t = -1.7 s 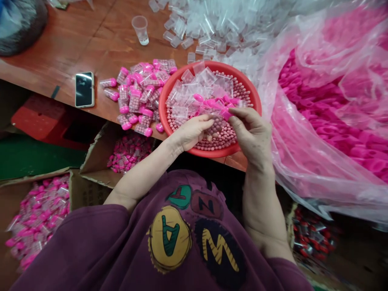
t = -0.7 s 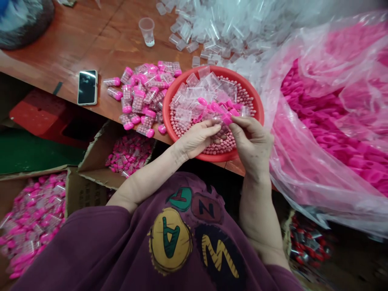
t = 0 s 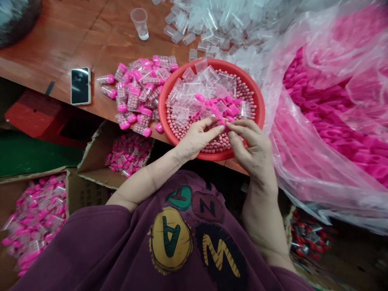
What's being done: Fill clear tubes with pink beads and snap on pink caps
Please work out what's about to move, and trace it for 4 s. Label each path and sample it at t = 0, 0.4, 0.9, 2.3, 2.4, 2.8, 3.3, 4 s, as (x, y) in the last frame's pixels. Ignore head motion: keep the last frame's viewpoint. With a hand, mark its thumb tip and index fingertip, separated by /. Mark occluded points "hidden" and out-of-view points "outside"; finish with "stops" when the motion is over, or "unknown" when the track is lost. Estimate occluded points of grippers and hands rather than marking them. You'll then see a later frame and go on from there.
clear plastic tube: (215, 126) (216, 130) (219, 134) (118, 122) (127, 127) hidden hidden hidden
pink cap: (221, 122) (224, 126) (228, 124) (122, 127) (130, 120) hidden hidden hidden
clear plastic tube: hidden hidden hidden hidden hidden (212, 140) (202, 129) (212, 126)
left hand: (228, 126)/(229, 123) (227, 121)/(224, 126) (230, 123)/(226, 128) (164, 117)/(164, 108) (180, 120)/(180, 109) (213, 151)/(221, 143) (199, 131)/(201, 131) (211, 134)/(216, 126)
right hand: (232, 129)/(224, 126) (228, 123)/(220, 109) (207, 139)/(222, 113) (211, 124)/(209, 122) (211, 125)/(209, 125) (218, 142)/(216, 145) (252, 126)/(248, 124) (218, 113)/(218, 112)

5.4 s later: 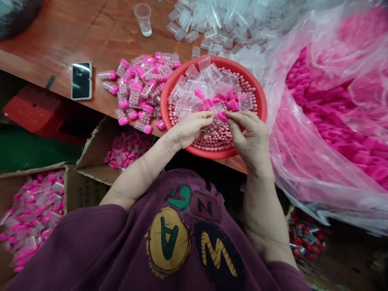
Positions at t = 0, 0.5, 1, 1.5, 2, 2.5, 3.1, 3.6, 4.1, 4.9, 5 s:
clear plastic tube: (212, 124) (213, 121) (211, 123) (211, 121) (214, 127) (213, 125) (214, 130) (218, 134) hidden hidden hidden
left hand: (217, 119)/(219, 118) (220, 119)/(221, 117) (217, 123)/(224, 117) (221, 117)/(222, 115) (226, 122)/(223, 119) (224, 123)/(226, 117) (226, 120)/(224, 117) (232, 122)/(228, 126) unknown
right hand: (228, 119)/(220, 114) (225, 118)/(220, 113) (223, 124)/(218, 118) (220, 127)/(214, 115) (207, 133)/(219, 110) (226, 122)/(222, 113) (206, 130)/(218, 111) (205, 132)/(216, 122) (217, 116)/(217, 110) (216, 118)/(218, 113) (215, 121)/(215, 121)

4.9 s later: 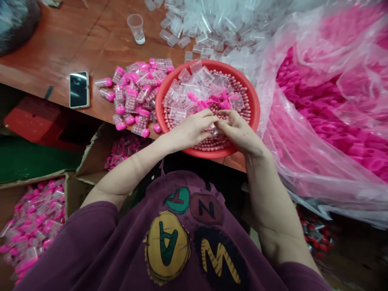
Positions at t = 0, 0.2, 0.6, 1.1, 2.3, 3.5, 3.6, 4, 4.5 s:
clear plastic tube: (213, 129) (209, 129) (212, 136) hidden (213, 120) (209, 121) (211, 121) (210, 120) (206, 121)
pink cap: hidden hidden hidden hidden (226, 109) (216, 113) (221, 109) (216, 113) (211, 116)
left hand: (208, 130)/(220, 125) (206, 136)/(213, 128) (207, 133)/(208, 135) (214, 136)/(214, 140) (217, 114)/(221, 112) (212, 117)/(213, 115) (212, 116)/(214, 115) (215, 118)/(215, 115) (216, 119)/(215, 118)
right hand: (209, 118)/(212, 113) (209, 121)/(209, 121) (228, 109)/(222, 110) (231, 102)/(224, 107) (220, 108)/(221, 104) (221, 115)/(216, 112) (224, 113)/(220, 110) (218, 115)/(216, 114) (218, 123)/(211, 118)

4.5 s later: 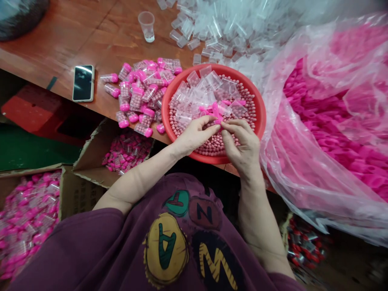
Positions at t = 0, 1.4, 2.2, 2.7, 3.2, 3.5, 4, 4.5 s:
clear plastic tube: (212, 126) (217, 134) (126, 126) hidden hidden hidden hidden hidden
pink cap: (218, 121) (223, 123) (132, 120) hidden hidden hidden hidden hidden
clear plastic tube: hidden hidden hidden hidden hidden hidden (222, 129) (208, 122)
left hand: (223, 125)/(222, 123) (230, 125)/(223, 133) (133, 125)/(136, 122) (203, 122)/(205, 123) (209, 127)/(216, 129) (210, 125)/(213, 126) (217, 137)/(221, 132) (212, 120)/(215, 115)
right hand: (225, 129)/(218, 124) (208, 133)/(219, 113) (215, 118)/(213, 113) (220, 120)/(225, 112) (230, 119)/(225, 120) (237, 115)/(229, 115) (228, 110)/(224, 107) (213, 123)/(209, 120)

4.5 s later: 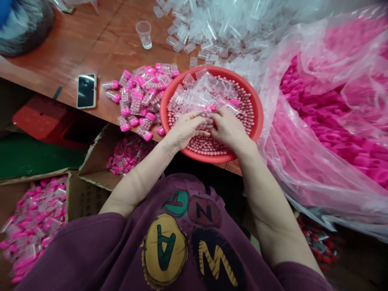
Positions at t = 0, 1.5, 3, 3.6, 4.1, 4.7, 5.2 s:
clear plastic tube: (206, 122) (207, 132) (206, 125) (206, 130) (214, 131) (125, 136) hidden
left hand: (209, 120)/(212, 115) (210, 129)/(213, 128) (223, 118)/(214, 121) (217, 113)/(213, 123) (225, 124)/(220, 121) (134, 136)/(130, 130) (184, 118)/(188, 118)
right hand: (211, 123)/(207, 121) (222, 125)/(219, 125) (218, 127)/(210, 119) (196, 141)/(215, 104) (203, 133)/(209, 108) (214, 124)/(221, 119) (206, 138)/(203, 134)

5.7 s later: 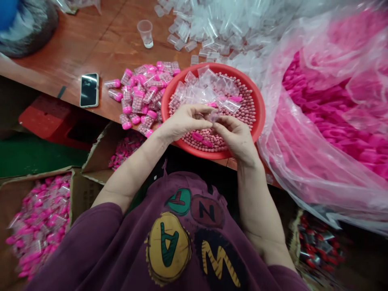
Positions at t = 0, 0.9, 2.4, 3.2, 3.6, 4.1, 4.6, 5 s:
clear plastic tube: (212, 117) hidden (208, 121) (211, 119) (210, 121) (210, 124) (213, 125) (213, 128)
pink cap: hidden hidden (226, 111) (218, 112) (216, 115) (216, 119) stops
left hand: (215, 125)/(216, 115) (223, 138)/(226, 132) (207, 105)/(219, 109) (222, 114)/(219, 117) (218, 116)/(219, 116) (223, 118)/(221, 116) (217, 120)/(218, 114) (217, 124)/(219, 111)
right hand: (209, 123)/(208, 120) (258, 114)/(250, 113) (231, 110)/(227, 103) (222, 114)/(217, 108) (221, 119)/(213, 110) (223, 121)/(225, 104) (204, 131)/(214, 105) (205, 129)/(213, 110)

